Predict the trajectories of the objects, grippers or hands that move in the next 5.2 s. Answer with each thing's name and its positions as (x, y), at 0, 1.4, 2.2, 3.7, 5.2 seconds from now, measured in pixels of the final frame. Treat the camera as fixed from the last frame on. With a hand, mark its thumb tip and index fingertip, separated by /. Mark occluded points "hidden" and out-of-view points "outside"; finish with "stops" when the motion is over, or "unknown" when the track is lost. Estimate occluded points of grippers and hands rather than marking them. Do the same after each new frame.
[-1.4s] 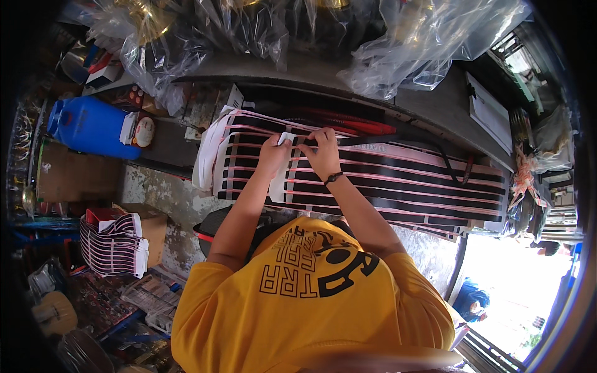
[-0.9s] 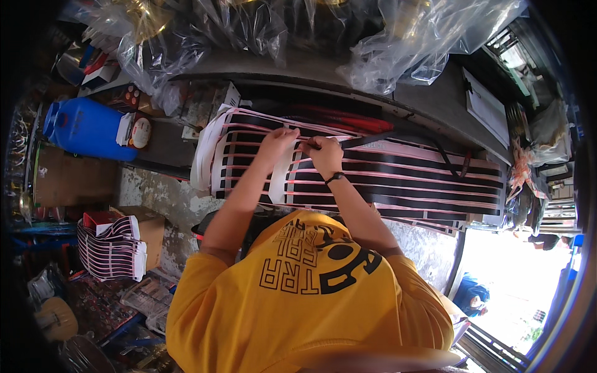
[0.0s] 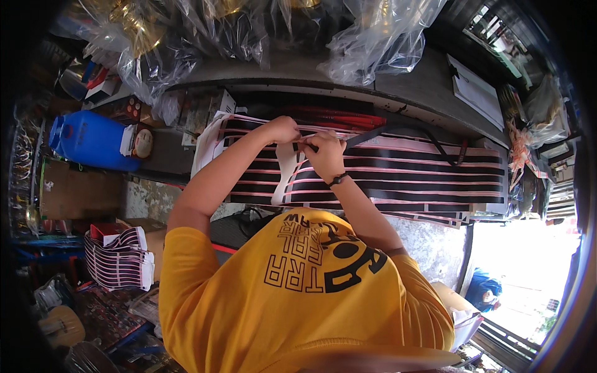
bunch of black lanyard straps: (375, 132) (372, 129) (365, 131) (361, 133) (352, 135)
pink and white printed transfer sheet: (373, 171) (372, 169) (366, 170) (359, 173) (359, 173)
pink-stained tape strip: hidden hidden hidden (285, 155) (292, 168)
left hand: (298, 139)/(295, 139) (296, 140)/(294, 140) (292, 135)/(288, 138) (278, 151)/(277, 136) (280, 165)/(280, 144)
right hand: (302, 147)/(305, 144) (307, 139)/(307, 135) (303, 147)/(302, 145) (291, 152)/(293, 150) (302, 173)/(301, 174)

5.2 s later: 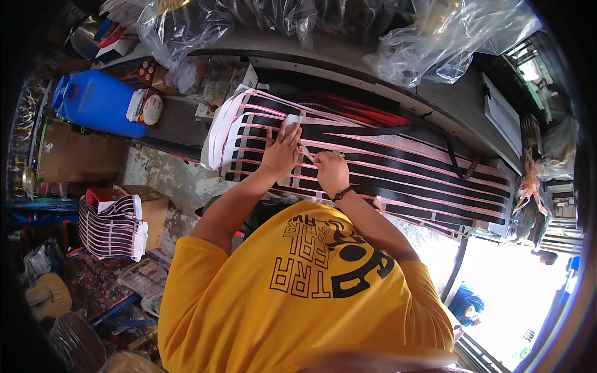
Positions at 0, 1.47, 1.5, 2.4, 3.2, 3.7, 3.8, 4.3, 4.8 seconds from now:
pink-stained tape strip: (309, 155) (321, 178) (321, 171) (307, 142) (314, 176) (315, 164) (315, 161) (312, 184) (329, 191)
left hand: (295, 149)/(299, 129) (296, 140)/(299, 128) (296, 139)/(299, 126) (294, 162)/(290, 157) (292, 153)/(291, 151) (288, 156)/(293, 147) (290, 162)/(295, 153) (290, 163)/(300, 148) (289, 162)/(299, 148)
right hand: (319, 162)/(318, 162) (331, 188)/(332, 186) (330, 183)/(331, 181) (317, 131)/(326, 131) (325, 189)/(337, 192) (325, 181)/(331, 176) (326, 175)/(333, 172) (324, 204)/(334, 203) (341, 205)/(349, 204)

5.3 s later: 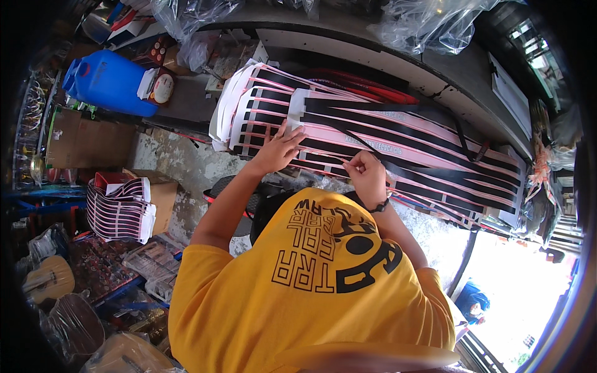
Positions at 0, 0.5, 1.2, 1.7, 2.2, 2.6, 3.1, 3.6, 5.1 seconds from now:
bunch of black lanyard straps: (386, 106) (386, 106) (386, 106) (386, 106) (386, 106) (386, 106) (386, 106) (401, 107) (391, 116)
pink-stained tape strip: (328, 157) (325, 174) (331, 188) (435, 219) (519, 160) (535, 146) hidden hidden hidden
left hand: (296, 153)/(305, 135) (297, 152)/(306, 135) (297, 151)/(306, 134) (290, 149)/(295, 132) (280, 147)/(284, 129) (277, 175)/(277, 157) (295, 162)/(288, 147) (300, 127)/(295, 107) (313, 122)/(310, 119)
right hand: (346, 165)/(354, 165) (349, 198)/(354, 197) (354, 215)/(362, 214) (458, 234)/(465, 232) (546, 160)/(553, 158) (538, 146)/(546, 134) (563, 142)/(564, 141) (351, 109)/(349, 102) (322, 112)/(322, 110)

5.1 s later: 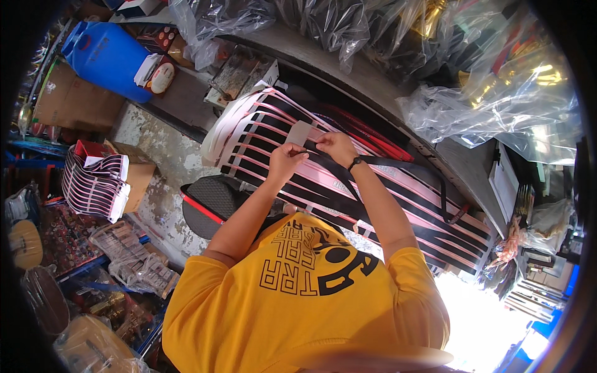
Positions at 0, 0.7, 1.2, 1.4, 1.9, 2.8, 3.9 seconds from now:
bunch of black lanyard straps: (382, 161) (380, 162) (380, 162) (382, 162) (382, 165) (370, 183) (369, 200)
left hand: (306, 156)/(304, 152) (308, 154)/(302, 147) (307, 154)/(296, 145) (308, 155)/(295, 146) (305, 152)/(291, 139) (293, 180)/(297, 166) (295, 172)/(293, 154)
right hand: (317, 147)/(318, 144) (319, 148)/(319, 143) (318, 148)/(318, 145) (319, 150)/(319, 146) (317, 158)/(316, 150) (308, 182)/(308, 174) (302, 185)/(302, 169)

